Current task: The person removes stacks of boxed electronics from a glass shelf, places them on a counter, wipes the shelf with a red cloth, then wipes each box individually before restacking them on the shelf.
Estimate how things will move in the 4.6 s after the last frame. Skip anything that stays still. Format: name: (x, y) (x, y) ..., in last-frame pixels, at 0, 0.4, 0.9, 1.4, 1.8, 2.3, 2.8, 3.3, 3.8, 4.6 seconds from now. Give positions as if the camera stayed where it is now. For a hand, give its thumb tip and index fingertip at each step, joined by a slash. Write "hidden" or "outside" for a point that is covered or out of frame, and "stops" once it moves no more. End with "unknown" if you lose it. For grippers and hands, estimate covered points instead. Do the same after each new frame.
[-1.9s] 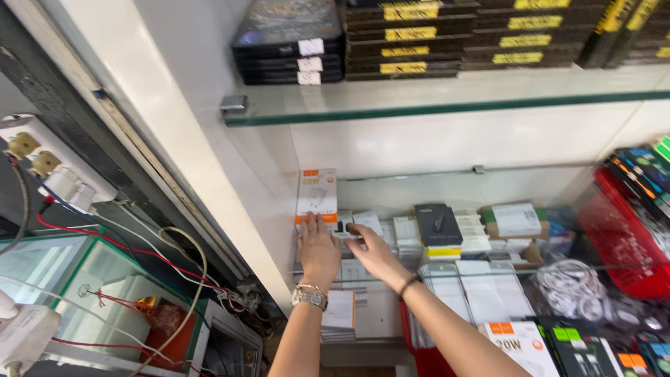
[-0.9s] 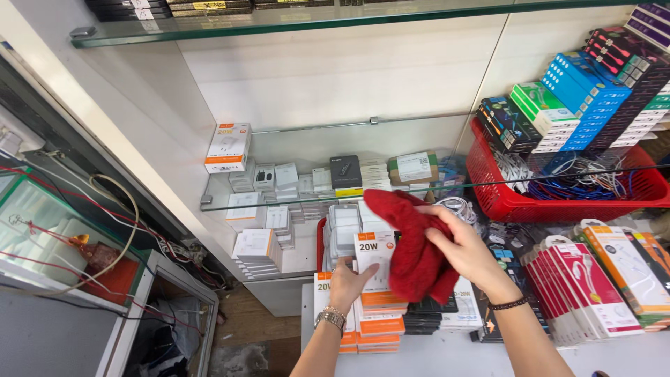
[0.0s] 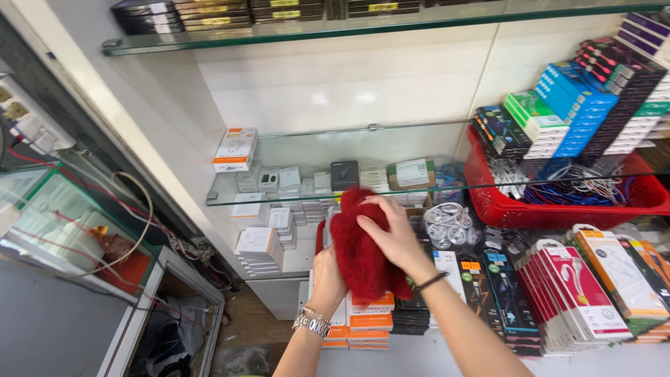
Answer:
red cloth: (361, 246) (405, 229) (350, 238) (352, 232) (401, 289) (374, 279) (366, 280) (366, 280) (366, 280) (403, 240)
white and orange 20W charger box: (343, 257) (366, 247) (334, 215) (328, 215) (372, 238) (296, 236) (266, 169) (233, 138) stops
left hand: (357, 259)/(351, 247) (371, 262)/(356, 244) (331, 220)/(332, 213) (319, 222)/(322, 214) (364, 228)/(348, 223) (292, 226)/(283, 225) (245, 165)/(231, 157) (249, 185)/(237, 159) (290, 194)/(288, 182) (371, 273)/(343, 269)
right hand: (368, 220)/(371, 206) (408, 206)/(401, 199) (377, 238)/(378, 225) (352, 256)/(351, 231) (393, 228)/(368, 221) (358, 260)/(369, 238) (282, 181)/(287, 181) (240, 155)/(256, 143) (299, 179)/(298, 179) (429, 245)/(433, 223)

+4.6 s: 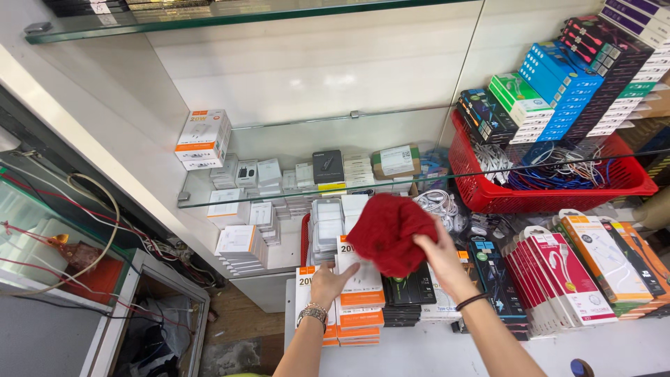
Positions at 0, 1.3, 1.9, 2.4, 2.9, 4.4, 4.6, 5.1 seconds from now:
red cloth: (389, 232) (369, 210) (323, 211) (352, 221) (346, 249) hidden (337, 266) (350, 291)
white and orange 20W charger box: (360, 270) (336, 256) (298, 214) (327, 236) (304, 229) (199, 121) stops
left hand: (359, 265)/(329, 262) (339, 250)/(326, 245) (295, 215)/(292, 204) (316, 225)/(336, 216) (293, 220)/(307, 220) (224, 176)/(203, 145) (239, 175)/(216, 150) (324, 228)/(320, 217)
right hand: (416, 237)/(420, 213) (386, 193)/(375, 187) (323, 231)/(331, 208) (350, 219)/(363, 202) (350, 230)/(339, 227) (218, 152)/(230, 135) (253, 164)/(253, 157) (351, 309)/(337, 259)

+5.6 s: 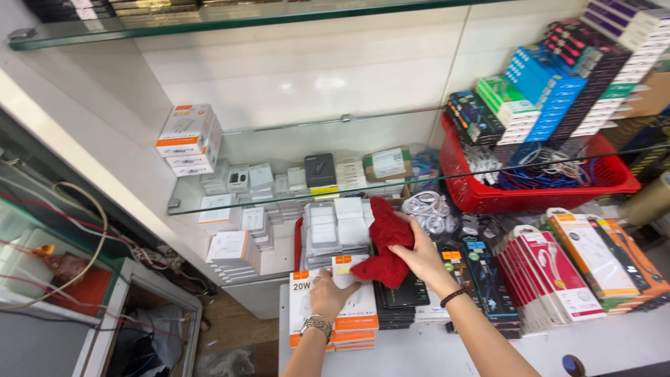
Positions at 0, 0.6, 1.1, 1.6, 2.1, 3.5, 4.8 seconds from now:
red cloth: (385, 246) (383, 253) (382, 226) (372, 217) (359, 264) (338, 274) (318, 265)
white and orange 20W charger box: (354, 285) (339, 267) (348, 277) (345, 260) (290, 249) (285, 246) (177, 114)
left hand: (360, 285)/(328, 274) (342, 270)/(325, 261) (345, 252)/(341, 247) (348, 259)/(332, 252) (274, 234)/(272, 231) (272, 234)/(255, 230) (209, 170)/(184, 138)
right hand: (389, 247)/(392, 214) (386, 254)/(387, 222) (376, 220)/(382, 201) (378, 203)/(373, 196) (352, 264)/(355, 242) (338, 282)/(338, 253) (208, 143)/(220, 130)

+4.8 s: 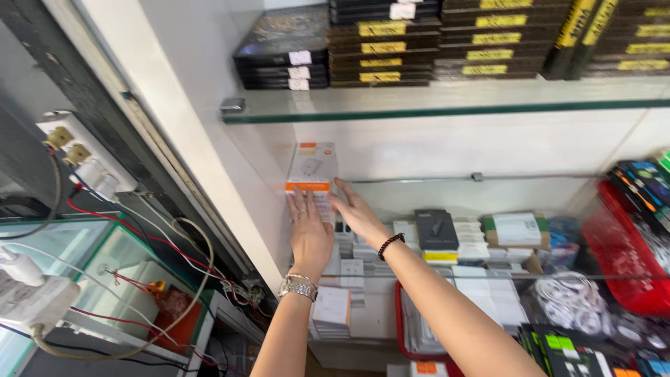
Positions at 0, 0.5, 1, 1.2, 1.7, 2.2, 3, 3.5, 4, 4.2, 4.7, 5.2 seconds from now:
red cloth: (456, 370) outside outside (514, 368) (495, 373) (504, 350) outside outside outside outside (533, 362) outside
white and orange 20W charger box: (429, 370) (429, 370) outside outside outside (472, 362) (418, 324) (439, 301) (414, 301) (477, 348) (495, 372) (523, 363)
left hand: (326, 225)/(307, 189) (439, 328)/(439, 318) (421, 368)/(383, 361) outside/(386, 373) (433, 343)/(446, 333) (486, 372)/(458, 341) (397, 320)/(407, 304) (414, 283)/(415, 274) (398, 288)/(386, 277) (431, 301)/(442, 280) (459, 302)/(460, 289) (493, 298)/(489, 294)
right hand: (332, 197)/(339, 181) outside/(459, 334) outside/(476, 348) (513, 362)/(502, 329) outside/(456, 350) (483, 311)/(472, 298) (482, 357)/(495, 330) (515, 318)/(478, 302) (504, 358)/(497, 318) (469, 327)/(461, 295) (473, 310)/(471, 281) (539, 334)/(547, 301)

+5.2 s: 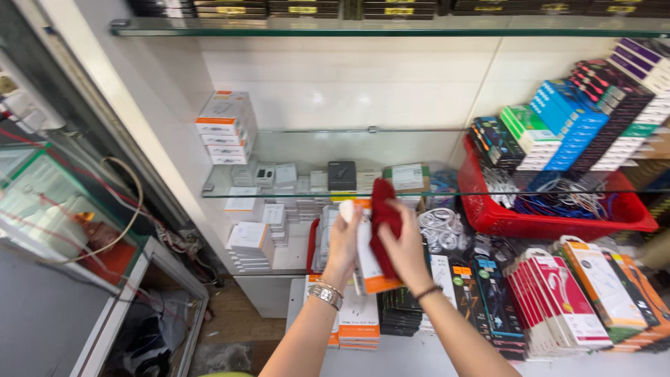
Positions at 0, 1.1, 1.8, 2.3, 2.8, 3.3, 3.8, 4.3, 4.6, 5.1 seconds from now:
red cloth: (384, 225) (365, 289) (335, 257) (335, 257) (335, 257) (335, 257) (353, 272) (368, 227) (375, 243) (368, 266)
white and orange 20W charger box: (375, 251) (301, 224) (243, 104) (224, 98) (214, 95) (220, 106) stops
white and orange 20W charger box: (319, 309) (319, 309) (319, 309) (319, 309) (319, 309) (319, 309) (313, 295) (354, 277) (359, 250) (333, 242)
left hand: (358, 207)/(362, 210) (278, 198)/(282, 198) (232, 127)/(218, 112) (238, 147)/(218, 116) (242, 151)/(220, 118) (328, 261)/(314, 265) (315, 277)/(303, 280) (352, 250)/(352, 250) (372, 259)/(359, 239) (329, 227)/(332, 227)
right hand: (382, 227)/(389, 203) (355, 288)/(358, 275) (260, 115)/(276, 112) (247, 102)/(265, 102) (254, 97)/(260, 103) (345, 268)/(350, 244) (362, 285)/(353, 260) (365, 238)/(365, 220) (376, 226)/(371, 217) (360, 255)/(363, 234)

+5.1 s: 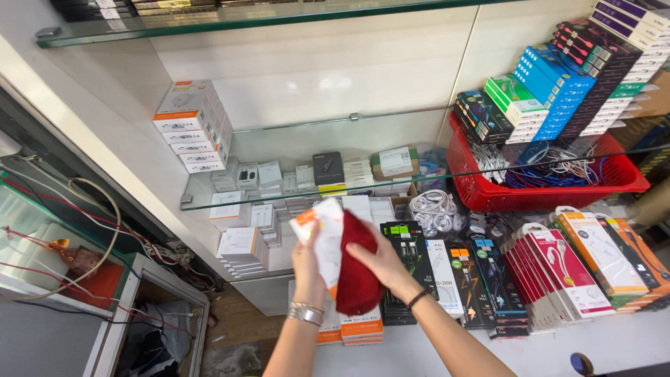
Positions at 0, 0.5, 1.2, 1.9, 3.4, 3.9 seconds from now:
red cloth: (358, 267) (370, 230) (343, 282) (332, 266) (350, 271) (371, 245)
white and orange 20W charger box: (322, 241) (326, 244) (290, 241) (189, 104) (178, 94) (178, 94)
white and orange 20W charger box: (328, 319) (328, 319) (328, 319) (328, 319) (324, 307) (333, 276)
left hand: (317, 224)/(321, 223) (304, 237)/(319, 225) (271, 228)/(275, 225) (181, 130)/(160, 108) (333, 262)/(334, 281) (328, 259)/(321, 260)
right hand: (352, 250)/(353, 227) (363, 235)/(374, 217) (336, 287)/(348, 261) (226, 120)/(236, 115) (360, 280)/(357, 255) (370, 260)/(378, 228)

